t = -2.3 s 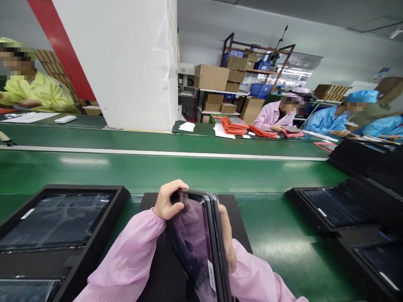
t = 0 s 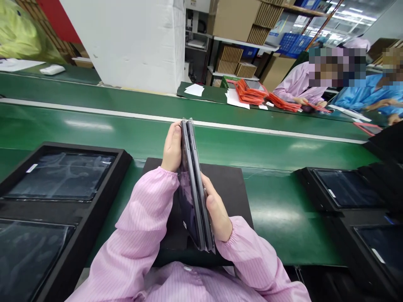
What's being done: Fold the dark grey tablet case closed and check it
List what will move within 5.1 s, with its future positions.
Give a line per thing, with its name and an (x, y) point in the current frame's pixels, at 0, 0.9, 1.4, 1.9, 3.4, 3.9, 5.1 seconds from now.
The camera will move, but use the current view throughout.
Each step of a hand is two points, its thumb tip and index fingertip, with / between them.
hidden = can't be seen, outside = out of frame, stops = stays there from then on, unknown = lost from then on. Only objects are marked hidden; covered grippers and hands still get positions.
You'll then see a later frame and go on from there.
pair of dark grey tablets in plastic film: (193, 188) (194, 198) (192, 189) (192, 177) (204, 216) (206, 235) (207, 249)
left hand: (176, 126)/(188, 125) (179, 128)/(192, 125) (179, 126)/(191, 125) (182, 126)/(191, 130) (194, 139)/(209, 133) (201, 150)/(218, 143) (219, 217)/(228, 154)
right hand: (210, 195)/(194, 169) (207, 209)/(196, 177) (204, 194)/(194, 170) (202, 177)/(193, 162) (213, 217)/(212, 178) (216, 205)/(223, 171) (217, 210)/(221, 153)

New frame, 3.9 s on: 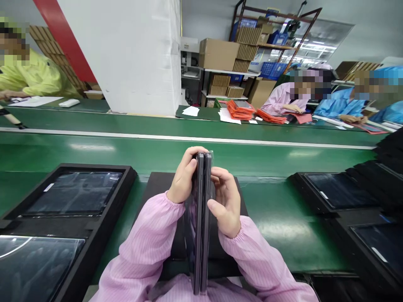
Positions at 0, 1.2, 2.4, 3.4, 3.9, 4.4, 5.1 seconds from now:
pair of dark grey tablets in plastic film: (201, 221) (201, 224) (201, 230) (212, 231) (203, 208) stops
left hand: (194, 158)/(206, 153) (207, 201)/(212, 159) (208, 195)/(211, 170) unknown
right hand: (207, 199)/(211, 172) (207, 198)/(208, 159) (210, 194)/(209, 170) (207, 222)/(230, 194) (195, 236)/(213, 192) (199, 232)/(208, 193) (199, 229)/(211, 190)

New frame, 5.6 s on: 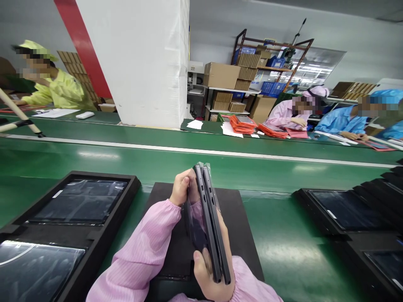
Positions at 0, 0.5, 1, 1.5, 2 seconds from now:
pair of dark grey tablets in plastic film: (207, 223) (196, 235) (202, 241) (197, 232) (193, 225)
left hand: (186, 176)/(195, 183) (182, 179)/(191, 187) (189, 185)/(197, 193) unknown
right hand: (202, 243)/(214, 207) (185, 251)/(199, 213) (192, 252)/(206, 223) (204, 221)/(210, 195) (214, 226)/(208, 230)

